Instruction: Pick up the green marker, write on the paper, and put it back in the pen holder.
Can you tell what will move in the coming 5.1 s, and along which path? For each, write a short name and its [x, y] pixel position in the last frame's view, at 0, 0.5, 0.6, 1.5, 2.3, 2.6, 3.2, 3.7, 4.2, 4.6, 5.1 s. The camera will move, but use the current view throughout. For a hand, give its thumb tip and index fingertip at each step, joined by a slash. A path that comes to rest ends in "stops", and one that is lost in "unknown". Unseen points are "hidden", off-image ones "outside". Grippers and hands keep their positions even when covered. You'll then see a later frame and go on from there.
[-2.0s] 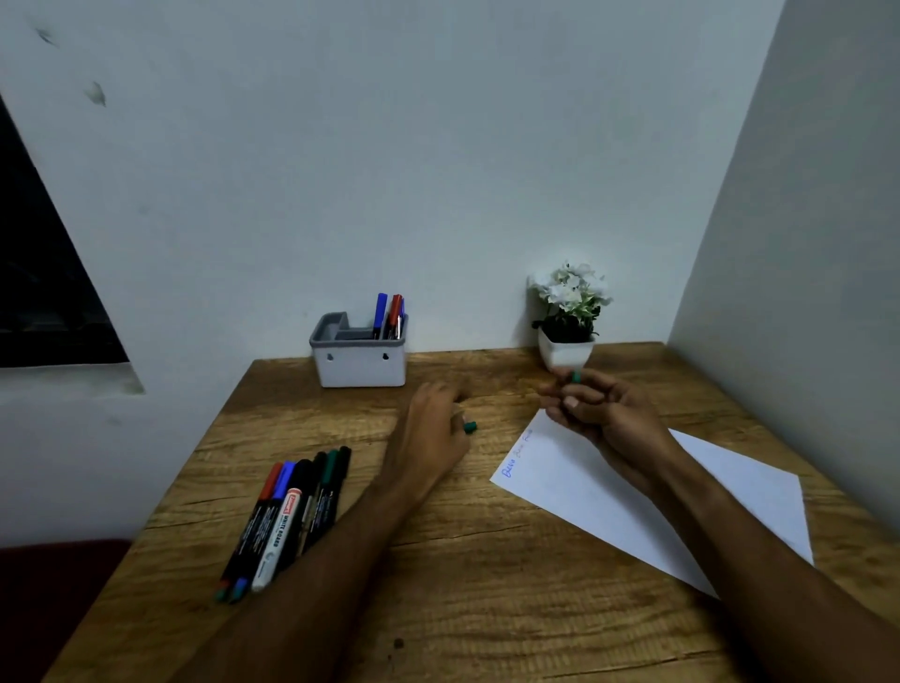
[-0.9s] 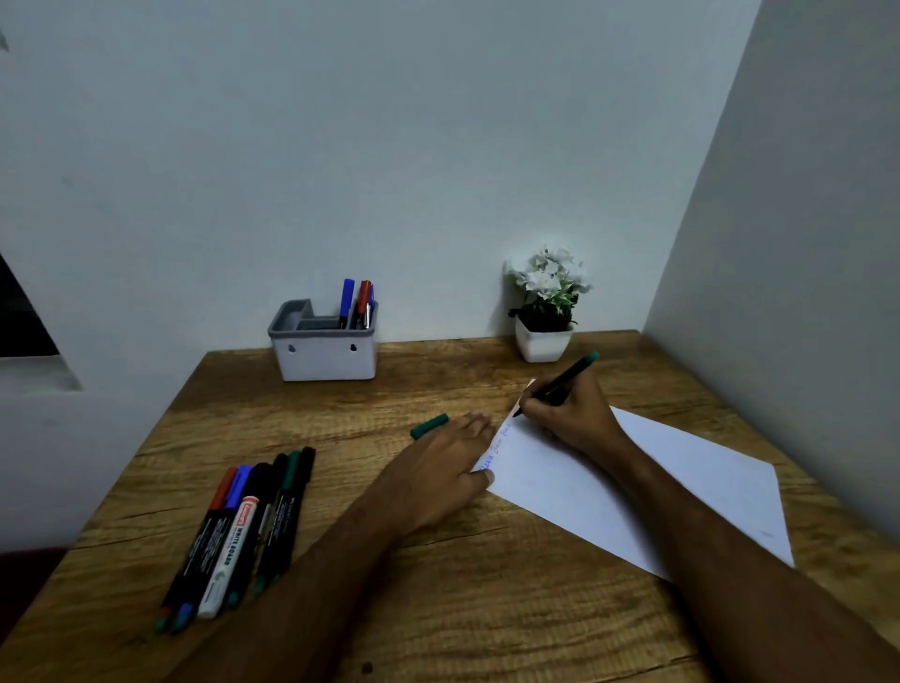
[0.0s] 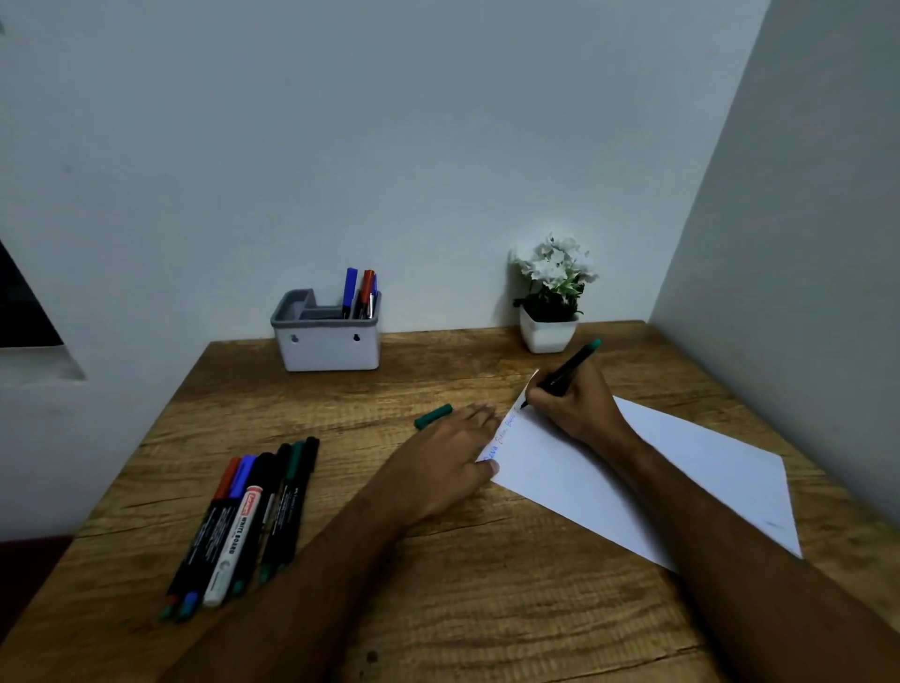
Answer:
green marker: [562, 372] [564, 369] [565, 370] [559, 360] [540, 375] [536, 376] [507, 383] [456, 375] [380, 355] [307, 262] [329, 291]
green marker cap: [433, 415] [433, 415] [433, 415] [444, 412] [447, 394] [453, 398] [459, 394] [412, 376] [360, 319] [291, 223] [329, 276]
left hand: [500, 456]/[505, 403] [498, 455]/[504, 402] [499, 456]/[504, 403] [453, 412]/[459, 389] [437, 402]/[440, 381] [445, 405]/[450, 382] [452, 397]/[457, 377] [421, 384]/[414, 370] [375, 339]/[372, 326] [310, 243]/[302, 240] [333, 291]/[320, 284]
right hand: [532, 392]/[529, 396] [533, 390]/[531, 393] [534, 389]/[532, 392] [522, 371]/[528, 375] [506, 379]/[503, 381] [506, 380]/[502, 381] [477, 385]/[487, 390] [481, 376]/[483, 376] [387, 370]/[383, 374] [368, 358]/[367, 336] [385, 362]/[379, 346]

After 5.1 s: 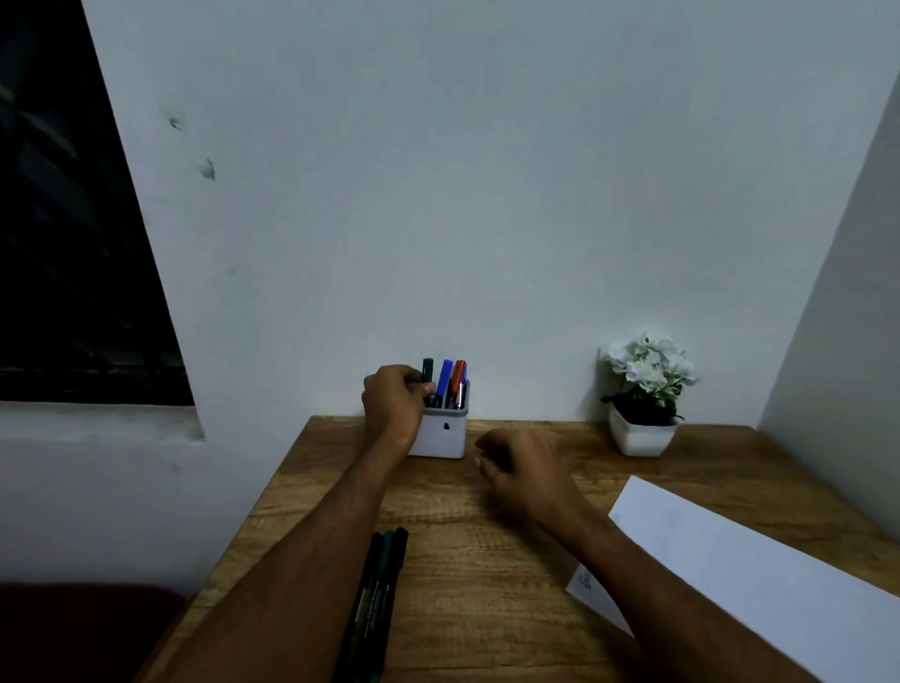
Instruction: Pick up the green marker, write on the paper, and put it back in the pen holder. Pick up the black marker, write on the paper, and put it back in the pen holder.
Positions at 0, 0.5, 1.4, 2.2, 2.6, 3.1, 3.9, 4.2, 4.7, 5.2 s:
black marker: [388, 599] [388, 599] outside [565, 552] [622, 534] [661, 540] [730, 483] [714, 499] [690, 482] [690, 485]
black marker cap: hidden hidden [399, 564] [531, 508] [499, 486] [527, 507] [532, 524] stops
left hand: [430, 382]/[419, 374] [419, 407]/[412, 396] [413, 522]/[405, 501] [532, 503]/[537, 497] [498, 480]/[502, 470] [532, 506]/[520, 497] [611, 579]/[606, 533] [612, 573]/[606, 507] stops
right hand: [477, 457]/[471, 440] [464, 472]/[459, 454] [399, 574]/[427, 575] [543, 515]/[531, 522] [585, 496]/[604, 536] [632, 486]/[608, 473] [667, 474]/[670, 480] [649, 489]/[646, 491] [633, 497]/[634, 501] [632, 498]/[631, 505]

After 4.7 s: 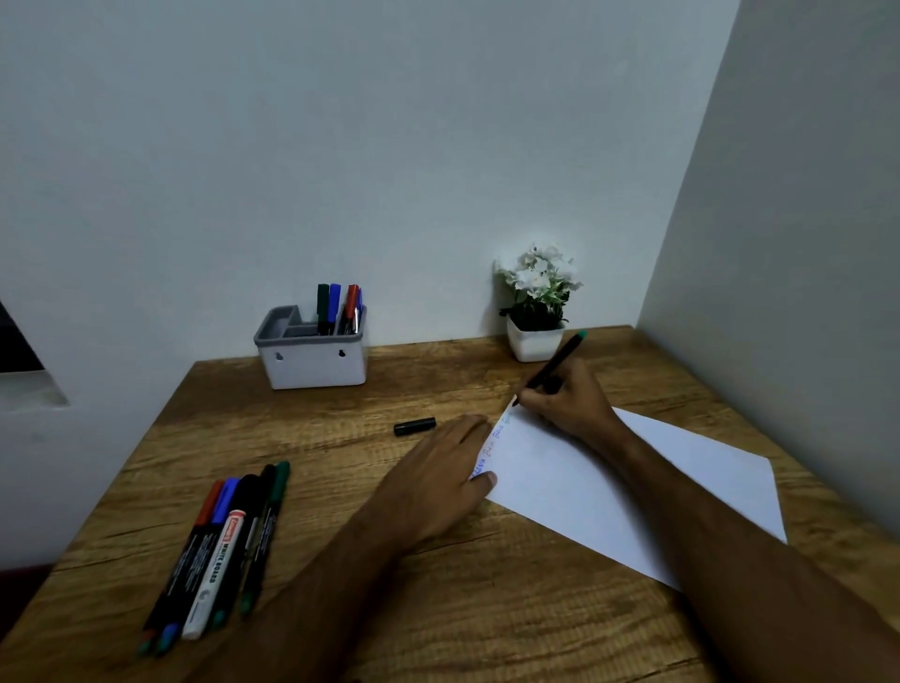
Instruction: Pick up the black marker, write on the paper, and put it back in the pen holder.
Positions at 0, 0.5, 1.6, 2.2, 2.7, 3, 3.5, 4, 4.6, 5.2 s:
black marker: [551, 366] [551, 368] [551, 363] [556, 364] [556, 351] [551, 359] [521, 379] [519, 380] [500, 389] [421, 383]
black marker cap: [415, 425] [415, 425] [415, 425] [415, 425] [415, 425] [425, 423] [422, 405] [434, 410] [452, 405] [385, 369]
left hand: [497, 462]/[497, 409] [498, 461]/[497, 407] [496, 462]/[497, 407] [496, 462]/[496, 409] [462, 437]/[469, 397] [416, 415]/[420, 411] [411, 404]/[419, 393] [427, 408]/[438, 397] [445, 401]/[459, 404] [390, 371]/[385, 359]
right hand: [523, 395]/[523, 398] [522, 396]/[521, 402] [526, 392]/[527, 397] [525, 390]/[531, 394] [526, 373]/[530, 369] [514, 375]/[517, 374] [489, 383]/[489, 384] [484, 385]/[485, 386] [474, 396]/[475, 396] [455, 405]/[449, 394]

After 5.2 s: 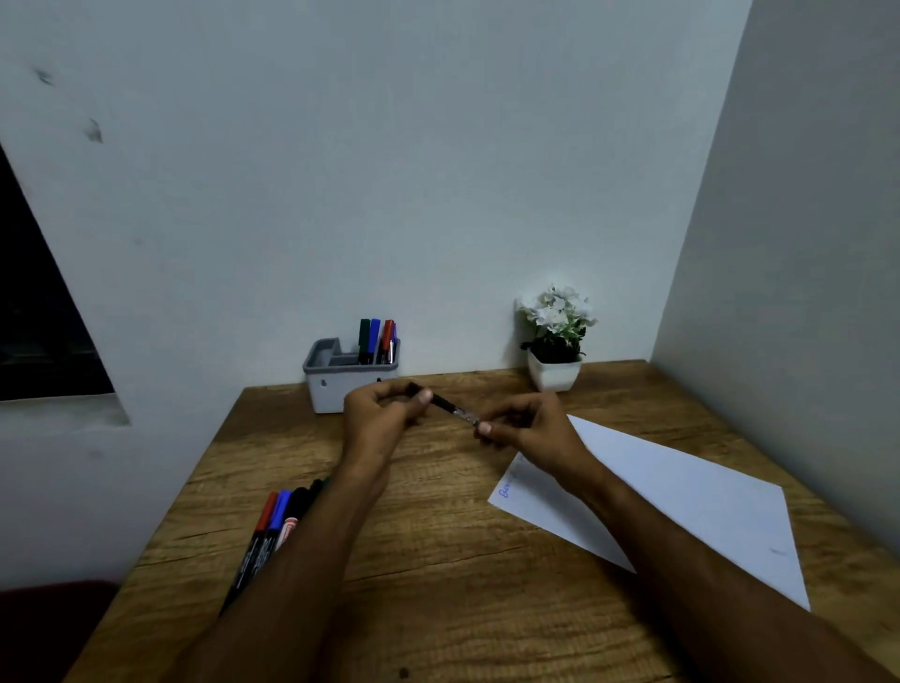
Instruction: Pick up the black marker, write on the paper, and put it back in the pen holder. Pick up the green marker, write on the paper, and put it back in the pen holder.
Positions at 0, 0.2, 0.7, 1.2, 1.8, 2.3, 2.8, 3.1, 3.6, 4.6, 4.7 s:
black marker: [453, 408] [425, 407] [334, 334] [344, 315] [354, 341] stops
green marker: [318, 529] [318, 529] [318, 529] [318, 529] [318, 529] [318, 529] [342, 529] [379, 473] [435, 455] [565, 406] [586, 402]
black marker cap: [425, 394] [403, 375] [324, 300] [337, 280] [355, 330] hidden hidden hidden hidden hidden hidden
green marker cap: hidden hidden hidden hidden hidden hidden [332, 496] [376, 466] [424, 444] [445, 443] [444, 443]
left hand: [426, 397]/[422, 386] [417, 394]/[411, 380] [336, 315]/[329, 308] [348, 296]/[340, 289] [343, 343]/[336, 331] [335, 466]/[340, 445] [345, 477]/[349, 459] [376, 462]/[387, 457] [424, 452]/[433, 435] [458, 446]/[451, 420] [470, 439]/[470, 415]
right hand: [483, 429]/[478, 419] [438, 435]/[433, 421] [381, 416]/[378, 405] [395, 415]/[389, 407] [389, 424]/[383, 418] [333, 491]/[340, 495] [341, 511]/[361, 505] [385, 471]/[388, 469] [425, 451]/[441, 483] [551, 417]/[548, 392] [565, 396]/[564, 382]

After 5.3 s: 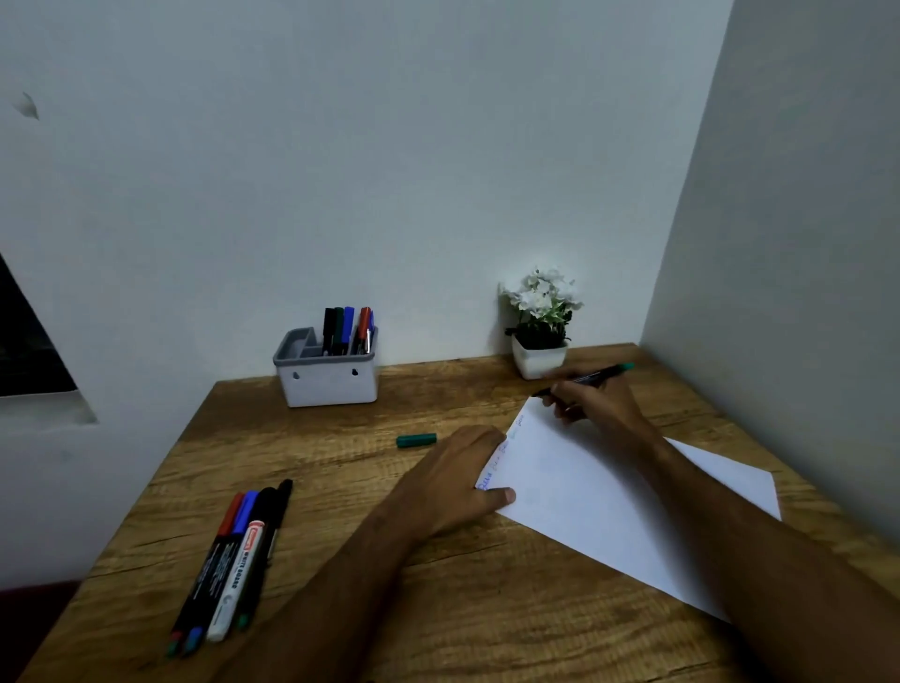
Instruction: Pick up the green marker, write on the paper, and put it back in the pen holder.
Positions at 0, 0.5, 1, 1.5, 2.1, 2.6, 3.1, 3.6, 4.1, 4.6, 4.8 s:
green marker: [584, 380] [563, 381] [561, 382] [565, 379] [565, 378] [575, 371] [551, 386] [512, 418] [509, 425] [497, 424] [498, 424]
green marker cap: [416, 439] [416, 439] [416, 439] [416, 439] [416, 439] [416, 439] [424, 439] [416, 441] [428, 438] [454, 433] [454, 428]
left hand: [517, 484]/[508, 425] [521, 486]/[513, 426] [522, 486]/[512, 425] [522, 486]/[512, 426] [522, 488]/[512, 427] [520, 486]/[512, 426] [436, 438]/[433, 408] [407, 441]/[414, 427] [416, 445]/[423, 429] [435, 438]/[452, 429] [432, 434]/[451, 424]
right hand: [558, 390]/[551, 390] [539, 404]/[539, 404] [538, 401]/[540, 404] [540, 399]/[543, 403] [542, 399]/[543, 403] [548, 392]/[550, 394] [516, 401]/[520, 400] [488, 418]/[486, 419] [482, 421]/[478, 428] [474, 421]/[483, 432] [473, 419]/[485, 432]

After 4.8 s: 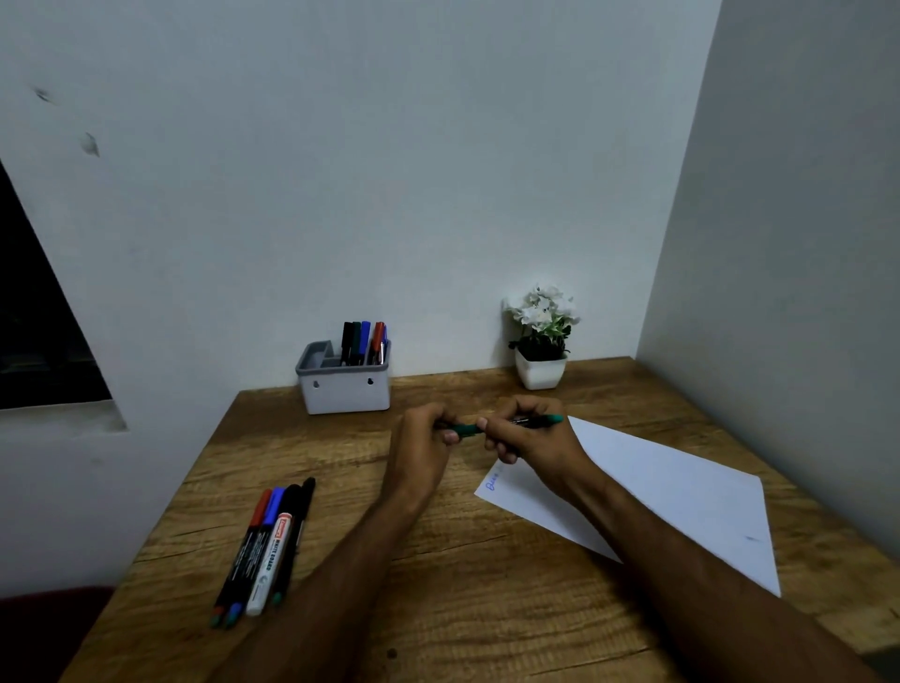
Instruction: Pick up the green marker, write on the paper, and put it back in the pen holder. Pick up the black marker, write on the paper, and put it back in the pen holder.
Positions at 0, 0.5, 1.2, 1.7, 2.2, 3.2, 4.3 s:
green marker: [503, 425] [449, 423] [330, 362] [319, 322] [337, 340] stops
black marker: [294, 539] [294, 539] [294, 539] [294, 539] [294, 539] [294, 544] [415, 436]
green marker cap: [463, 430] [421, 411] [324, 330] [311, 292] [339, 328] stops
left hand: [443, 436]/[460, 426] [414, 417]/[417, 403] [335, 343]/[328, 333] [323, 305]/[316, 299] [321, 346]/[316, 339] [325, 470]/[326, 452] [402, 430]/[409, 419]
right hand: [481, 420]/[491, 433] [467, 431]/[463, 427] [360, 401]/[361, 395] [371, 406]/[366, 400] [365, 416]/[360, 414] [296, 506]/[327, 493] [417, 440]/[418, 463]

